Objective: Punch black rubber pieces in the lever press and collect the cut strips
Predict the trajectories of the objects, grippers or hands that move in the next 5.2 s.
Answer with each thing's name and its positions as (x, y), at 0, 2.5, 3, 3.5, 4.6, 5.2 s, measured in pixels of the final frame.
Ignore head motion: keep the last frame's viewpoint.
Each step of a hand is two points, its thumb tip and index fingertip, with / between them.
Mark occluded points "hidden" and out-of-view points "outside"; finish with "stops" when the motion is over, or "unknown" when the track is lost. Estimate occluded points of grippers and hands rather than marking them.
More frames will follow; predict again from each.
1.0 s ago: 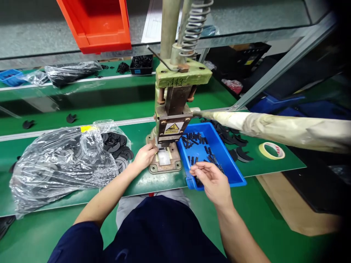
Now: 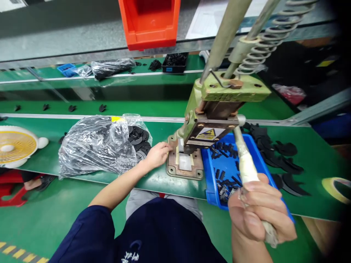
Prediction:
black crescent rubber piece: hidden hidden hidden hidden (153, 147) (163, 151)
left hand: (165, 151)/(172, 150) (181, 153)/(178, 153) (176, 154)/(176, 153) (175, 152)/(176, 150) (151, 147)/(153, 146) (160, 152)/(162, 149)

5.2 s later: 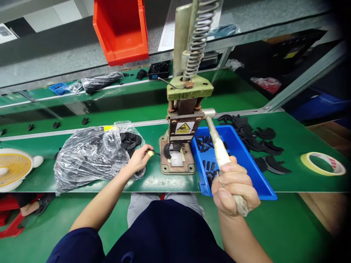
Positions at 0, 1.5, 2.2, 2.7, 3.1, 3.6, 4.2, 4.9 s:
tape-wrapped press lever: (224, 159) hidden (232, 156) (280, 121) stops
black crescent rubber piece: (166, 150) (170, 155) (171, 155) (163, 154) (162, 168) (161, 171) (156, 167) (116, 113)
black crescent rubber piece: (154, 152) (169, 149) (169, 150) (162, 150) (163, 163) (161, 166) (156, 163) (115, 112)
left hand: (152, 153)/(153, 150) (174, 150)/(172, 147) (171, 151)/(167, 149) (167, 154)/(161, 150) (162, 168)/(164, 161) (162, 170)/(165, 166) (145, 167)/(151, 166) (115, 116)/(115, 116)

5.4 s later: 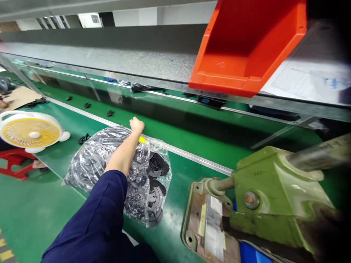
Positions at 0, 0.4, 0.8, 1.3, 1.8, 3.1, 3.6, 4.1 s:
black crescent rubber piece: (147, 128) (139, 132) stops
black crescent rubber piece: (147, 127) (140, 131) stops
black crescent rubber piece: hidden hidden outside outside outside (209, 216) (212, 214) hidden
left hand: (145, 120)/(141, 117) (185, 193)/(189, 187) outside outside outside (208, 218)/(209, 219) (204, 218)/(213, 222) (202, 219)/(213, 223)

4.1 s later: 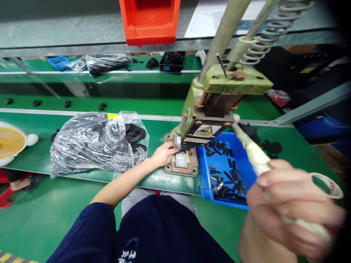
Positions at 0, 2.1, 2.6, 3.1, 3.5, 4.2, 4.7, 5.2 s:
tape-wrapped press lever: (266, 172) (250, 170) (248, 169) (246, 169) (248, 170) (246, 170) (244, 170) (247, 171)
black crescent rubber piece: hidden hidden hidden hidden hidden hidden (143, 164) (159, 172)
left hand: (172, 152)/(180, 152) (177, 151)/(172, 147) (177, 150)/(176, 143) (178, 151)/(175, 146) (179, 152)/(176, 147) (141, 145)/(142, 144) (141, 173)/(142, 170) (155, 186)/(157, 175)
right hand: (272, 214)/(265, 212) (241, 202)/(242, 209) unknown

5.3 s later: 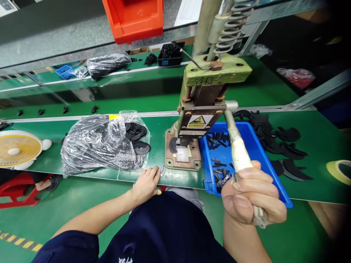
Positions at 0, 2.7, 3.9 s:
tape-wrapped press lever: (242, 159) (345, 109) outside
black crescent rubber piece: (173, 145) (171, 150) (171, 161)
black crescent rubber piece: (162, 170) (171, 144) (173, 156)
left hand: (158, 186)/(161, 171) (175, 146)/(167, 142) (167, 155)/(168, 151)
right hand: (237, 191)/(241, 201) (258, 152)/outside unknown

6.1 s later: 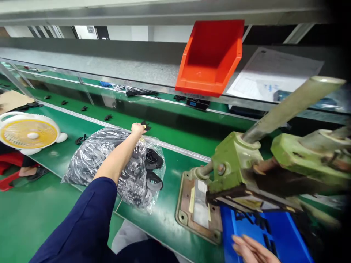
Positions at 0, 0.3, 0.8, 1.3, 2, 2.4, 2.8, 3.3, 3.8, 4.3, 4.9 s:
black crescent rubber piece: (146, 128) (142, 127) (136, 125) stops
black crescent rubber piece: (146, 126) (142, 125) (136, 124) stops
black crescent rubber piece: hidden hidden hidden (155, 164) (218, 251) outside outside (201, 244) (204, 240) (198, 198) (200, 194)

